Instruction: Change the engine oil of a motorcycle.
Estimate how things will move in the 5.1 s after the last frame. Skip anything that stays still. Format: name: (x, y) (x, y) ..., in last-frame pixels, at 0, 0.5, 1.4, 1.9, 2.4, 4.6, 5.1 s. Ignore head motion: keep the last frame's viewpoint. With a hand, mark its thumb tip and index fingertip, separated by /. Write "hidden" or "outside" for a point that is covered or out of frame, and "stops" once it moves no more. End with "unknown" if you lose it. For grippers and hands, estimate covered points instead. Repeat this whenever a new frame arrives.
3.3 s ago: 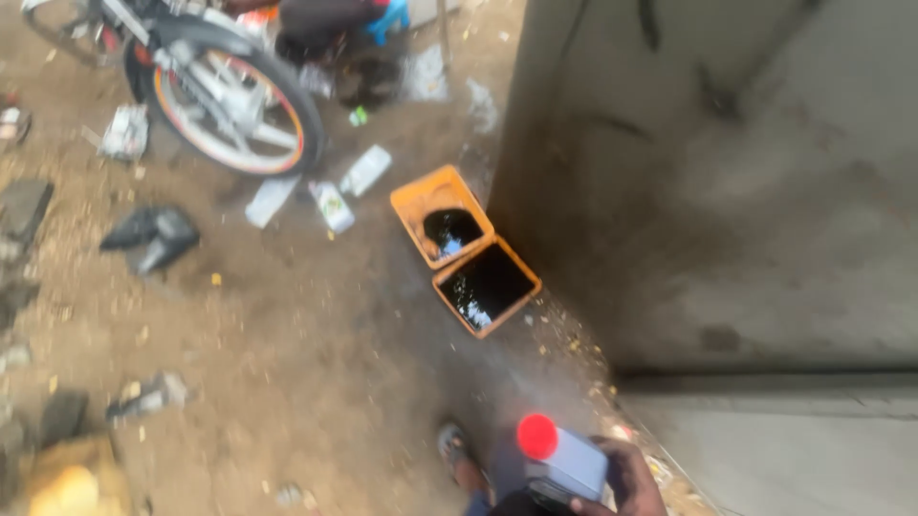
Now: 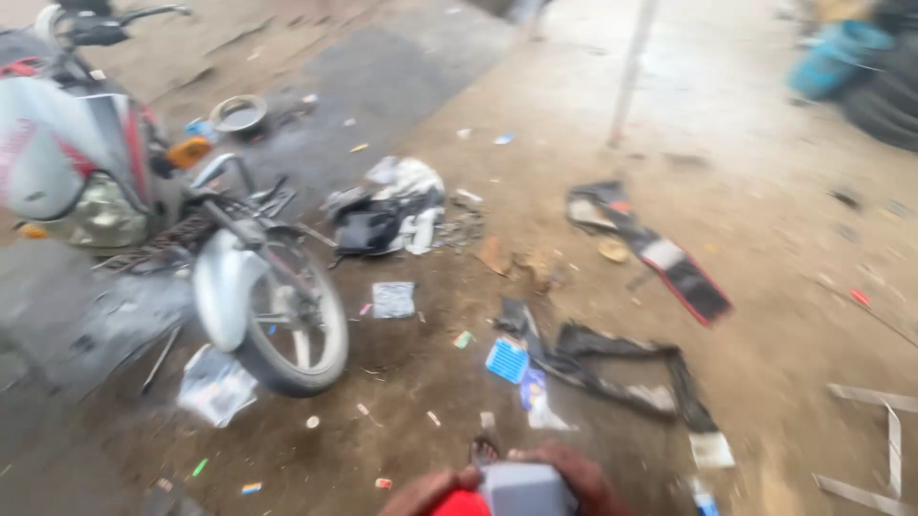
grey engine oil bottle: (522, 490) (449, 150) outside outside hidden outside outside
red bottle cap: (459, 506) (431, 234) outside outside hidden outside (16, 302)

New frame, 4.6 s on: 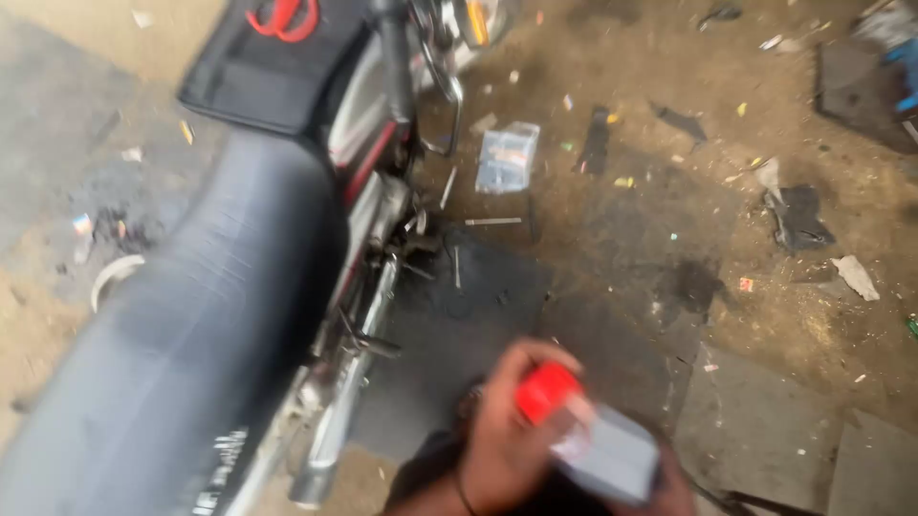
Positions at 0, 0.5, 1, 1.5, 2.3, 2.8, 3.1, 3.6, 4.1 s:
grey engine oil bottle: (608, 453) (554, 252) (484, 239) (467, 239) (453, 239) (462, 238) stops
red bottle cap: (546, 393) (491, 286) (480, 274) (473, 265) stops
round foil bottle seal: hidden (529, 254) (473, 246) (459, 241) (441, 237) hidden hidden hidden (458, 238)
left hand: (589, 418)/(571, 374) (512, 250)/(498, 239) (473, 242)/(468, 228) (459, 249)/(457, 242) (448, 250)/(444, 245) (459, 244)/(455, 241) (461, 243)/(457, 239) (464, 247)/(459, 244) (464, 249)/(455, 248)

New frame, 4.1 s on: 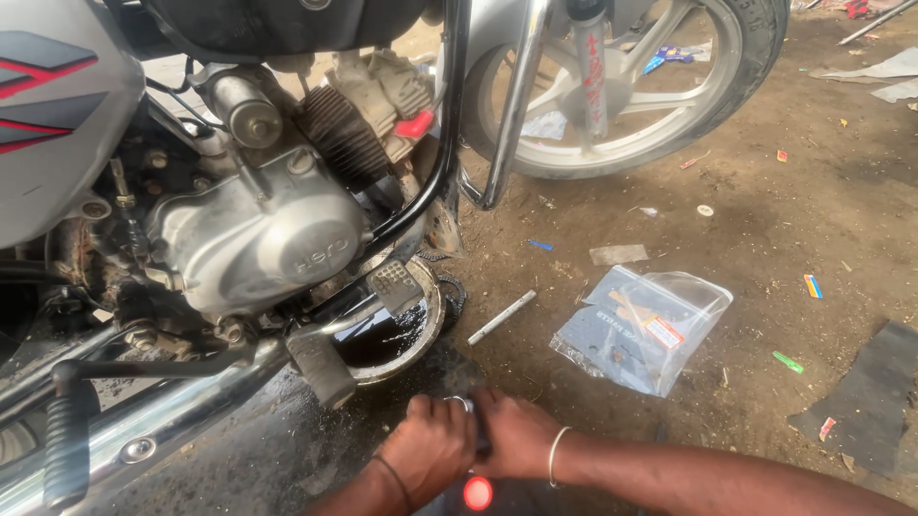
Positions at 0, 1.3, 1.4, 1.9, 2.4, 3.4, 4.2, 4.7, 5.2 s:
grey engine oil bottle: (476, 427) (478, 423) (479, 427) (476, 438) (461, 452) (469, 452) (472, 457) (465, 452) (467, 459)
round foil bottle seal: (458, 404) (458, 398) (457, 400) (457, 412) (457, 424) (458, 428) (457, 427) (456, 426) hidden
left hand: (454, 440)/(436, 423) (456, 444)/(444, 423) (460, 445)/(447, 426) (453, 437)/(451, 420) (421, 441)/(437, 417) (428, 472)/(430, 455) (461, 456)/(449, 438) (432, 470)/(439, 439) (446, 452)/(446, 438)
right hand: (472, 467)/(476, 394) (474, 463)/(472, 394) (473, 464)/(472, 395) (470, 463)/(472, 399) (476, 472)/(456, 400) (483, 474)/(451, 405) (480, 477)/(456, 418) (482, 475)/(453, 409) (478, 475)/(459, 415)

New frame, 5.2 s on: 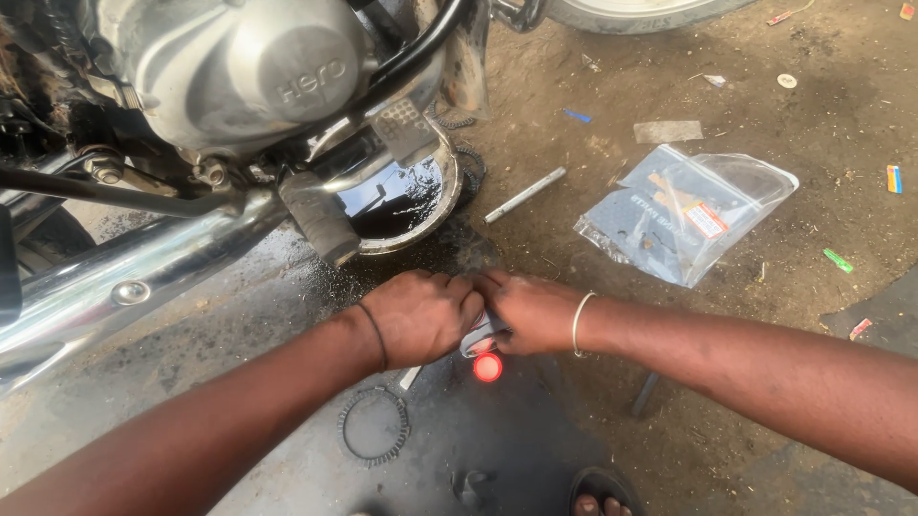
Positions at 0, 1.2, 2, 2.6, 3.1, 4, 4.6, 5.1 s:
grey engine oil bottle: (482, 330) (470, 326) (472, 312) (486, 298) (400, 242) stops
round foil bottle seal: hidden (452, 288) (377, 278) (326, 271) stops
left hand: (459, 321)/(459, 308) (451, 284)/(450, 288) (393, 320)/(397, 318) (361, 261)/(366, 241) (378, 267)/(383, 246) (371, 258)/(385, 244) (376, 253)/(385, 233) (383, 225)/(392, 209)
right hand: (491, 347)/(474, 288) (491, 346)/(470, 282) (488, 342)/(463, 272) (517, 322)/(496, 260) (443, 157)/(444, 126) outside outside outside

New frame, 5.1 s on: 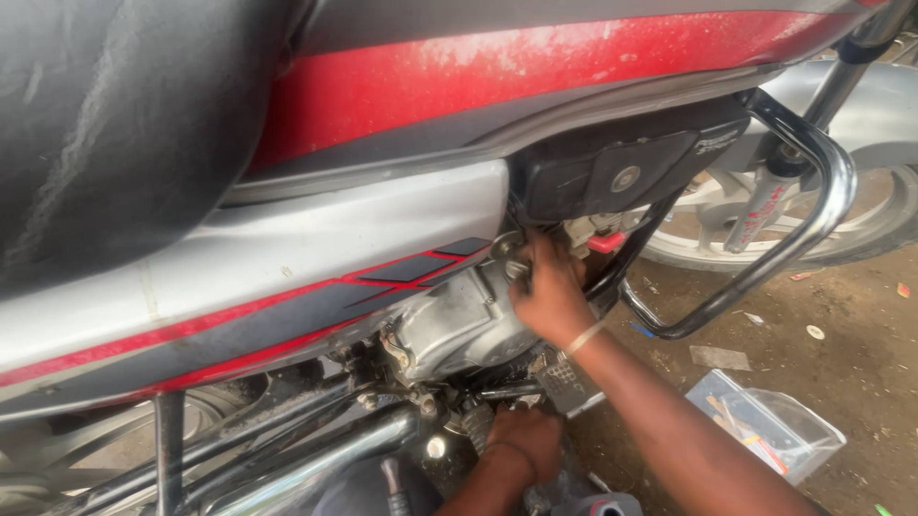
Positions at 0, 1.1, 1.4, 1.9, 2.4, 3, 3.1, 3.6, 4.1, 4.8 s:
grey engine oil bottle: (605, 506) (605, 506) (605, 506) (605, 506) outside (681, 477) (692, 448) (623, 333) (611, 336) (595, 335)
oil filler cap with dipstick: (518, 269) (569, 256) (520, 353) (521, 339) (464, 290) (464, 290) (464, 290) hidden hidden hidden
left hand: (551, 459)/(550, 439) (554, 454)/(544, 446) (574, 455)/(561, 425) (571, 461)/(571, 428) outside/(603, 498) outside/(649, 423) outside/(654, 414) (649, 392)/(588, 315) (644, 384)/(598, 342) (628, 361)/(590, 344)
right hand: (511, 287)/(534, 231) (548, 272)/(562, 249) (509, 358)/(519, 337) (511, 348)/(512, 318) outside/(614, 483) (666, 509)/(687, 423) (685, 474)/(707, 380) (642, 327)/(655, 268) (626, 321)/(611, 271) (596, 304)/(580, 269)

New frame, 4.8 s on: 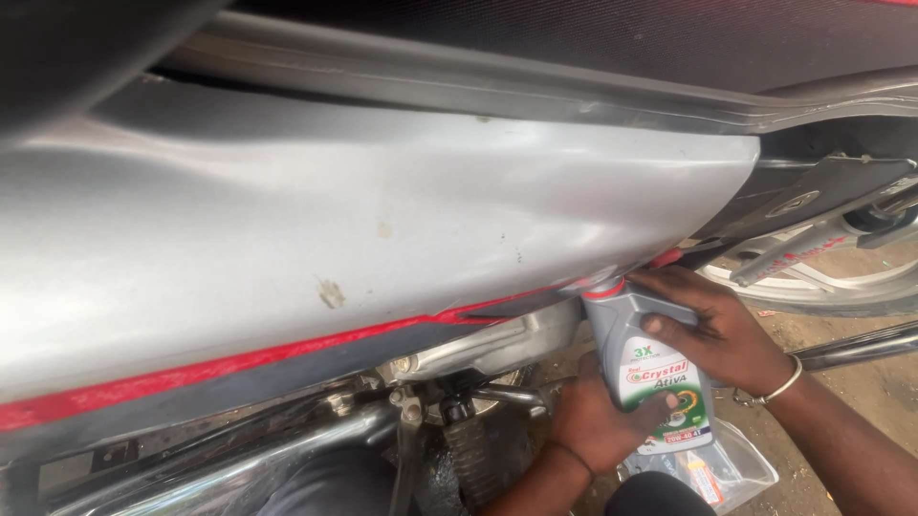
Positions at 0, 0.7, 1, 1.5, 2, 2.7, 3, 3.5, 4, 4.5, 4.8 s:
grey engine oil bottle: (650, 370) (660, 384) (662, 385) (669, 393) (671, 394) (668, 394) (669, 394) (661, 389) (666, 389) (669, 393) (672, 395)
left hand: (671, 404)/(615, 365) (682, 416)/(655, 394) (685, 418)/(651, 392) (691, 424)/(659, 393) (692, 424)/(666, 397) (690, 422)/(663, 395) (693, 423)/(660, 392) (686, 419)/(663, 391) (691, 422)/(668, 399) (697, 425)/(672, 400) (697, 426)/(676, 398)

